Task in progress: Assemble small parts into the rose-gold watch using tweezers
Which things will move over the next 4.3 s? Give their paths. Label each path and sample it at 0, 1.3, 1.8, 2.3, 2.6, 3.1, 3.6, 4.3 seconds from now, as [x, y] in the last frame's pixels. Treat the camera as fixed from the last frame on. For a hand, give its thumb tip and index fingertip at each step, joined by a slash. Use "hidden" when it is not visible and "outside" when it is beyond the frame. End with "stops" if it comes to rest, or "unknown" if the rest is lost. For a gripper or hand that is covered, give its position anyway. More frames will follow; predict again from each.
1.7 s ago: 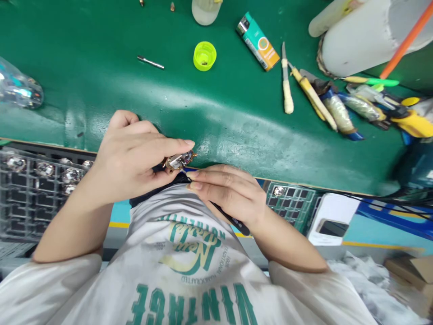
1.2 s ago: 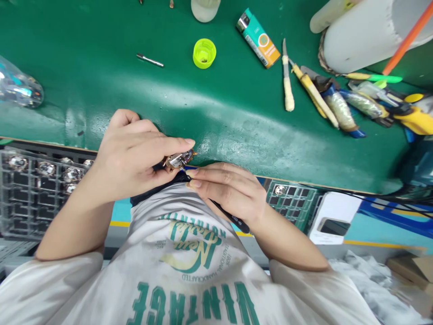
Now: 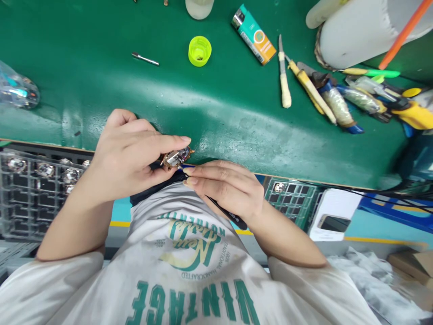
black tweezers: [216, 205] [217, 203] [218, 201] [253, 191] [259, 137] [291, 129] stops
left hand: [178, 156]/[189, 145] [178, 154]/[187, 143] [178, 155]/[186, 143] [177, 156]/[185, 140] [177, 162]/[184, 143] [180, 167]/[184, 146] [177, 169]/[178, 145] [175, 167]/[179, 145]
right hand: [192, 190]/[186, 184] [192, 189]/[183, 184] [194, 189]/[186, 182] [216, 183]/[218, 177] [248, 141]/[251, 135] [300, 99]/[297, 96] [407, 140]/[379, 147] [385, 128]/[365, 119]

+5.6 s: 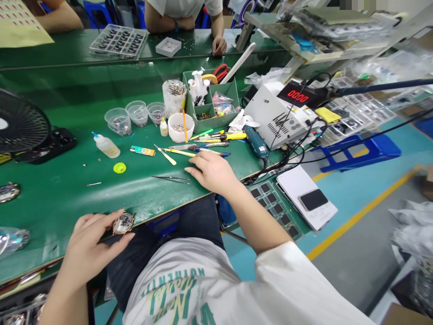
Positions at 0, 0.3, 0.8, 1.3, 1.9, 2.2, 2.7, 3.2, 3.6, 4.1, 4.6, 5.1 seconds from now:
small screwdriver with yellow cap: hidden hidden hidden hidden hidden hidden hidden hidden [201, 102] [221, 118] [223, 126] [206, 152]
right hand: [186, 169]/[188, 163] [183, 171]/[183, 169] [174, 167]/[177, 164] [133, 142]/[133, 143] [148, 152]/[150, 154] [152, 162]/[155, 158] [172, 176]/[172, 170] [188, 154]/[187, 150] [204, 105]/[203, 103] [225, 121]/[219, 121] [222, 128]/[220, 126] [211, 138]/[214, 133]

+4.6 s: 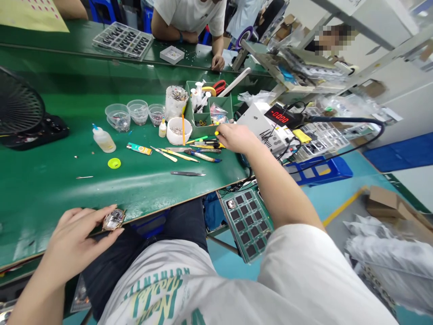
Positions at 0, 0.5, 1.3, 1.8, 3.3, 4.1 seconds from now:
small screwdriver with yellow cap: [218, 134] [204, 156] hidden hidden hidden hidden
left hand: [116, 226]/[115, 207] [115, 223]/[115, 206] [116, 225]/[114, 207] [114, 224]/[117, 206] [114, 215]/[115, 205] [113, 217]/[114, 202]
right hand: [217, 136]/[215, 133] [210, 143]/[212, 139] [222, 137]/[213, 129] [212, 139]/[209, 141] [128, 223]/[114, 217] [122, 224]/[113, 222]

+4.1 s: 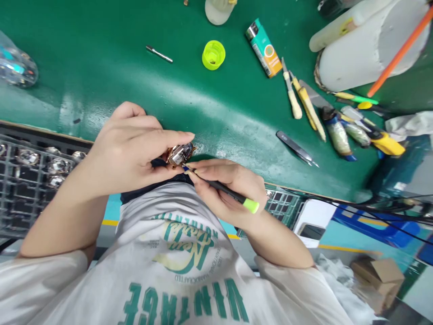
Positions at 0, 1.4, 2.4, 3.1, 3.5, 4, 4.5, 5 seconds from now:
rose-gold watch case: [181, 153] [181, 153] [180, 153] [178, 155] [180, 155] [177, 159] [187, 164] [183, 159]
black screwdriver with lime-green cap: [225, 189] [223, 188] [220, 188] [239, 193] outside [402, 140] [397, 127] [391, 114]
pointed bamboo stick: [311, 110] [311, 110] [311, 110] [311, 110] [311, 110] [311, 110] [311, 110] [301, 101]
left hand: [183, 161]/[191, 138] [181, 160]/[191, 139] [181, 158]/[193, 141] [182, 160]/[190, 140] [183, 164]/[190, 141] [174, 163]/[195, 139] [179, 163]/[210, 139] [184, 163]/[198, 143]
right hand: [192, 179]/[193, 179] [192, 180]/[190, 177] [189, 178]/[186, 178] [202, 186]/[212, 185] [397, 163]/[410, 166] [398, 138]/[394, 145] [404, 127]/[385, 116] [338, 118]/[320, 123]

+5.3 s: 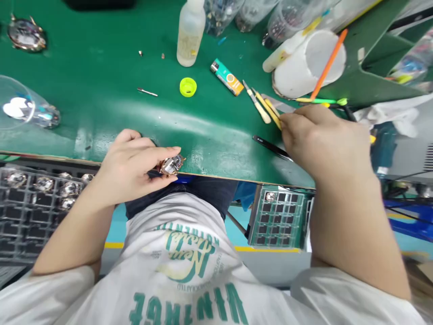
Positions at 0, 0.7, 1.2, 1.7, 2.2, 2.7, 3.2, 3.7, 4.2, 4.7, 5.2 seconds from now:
pointed bamboo stick: [276, 113] [321, 172] [226, 212] [213, 206] [211, 205] [211, 204] [210, 205] [207, 211] [248, 200] [362, 119] hidden
right hand: [288, 120]/[285, 121] [273, 158]/[271, 144] [202, 195]/[189, 189] [189, 191]/[180, 190] [193, 191]/[181, 188] [194, 189]/[183, 187] [194, 186]/[181, 191] [190, 187]/[181, 189] [213, 188]/[212, 184] [355, 135]/[363, 124] unknown

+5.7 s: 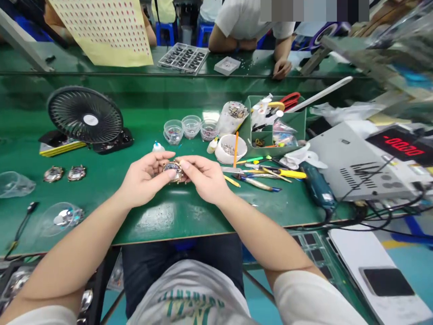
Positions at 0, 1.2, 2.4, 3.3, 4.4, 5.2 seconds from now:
rose-gold watch case: [173, 171] [163, 164] [172, 168] [173, 168] [173, 171] [173, 172]
black tweezers: hidden hidden [227, 167] [216, 171] [217, 180] [215, 177]
left hand: [176, 171]/[173, 155] [173, 169]/[166, 158] [181, 180]/[174, 156] [181, 178]/[178, 155] [180, 176]/[180, 158] [177, 176]/[180, 159]
right hand: [180, 162]/[174, 162] [182, 171]/[182, 165] [197, 167]/[197, 160] [187, 173]/[192, 170] [183, 178]/[186, 177] [187, 177]/[191, 171]

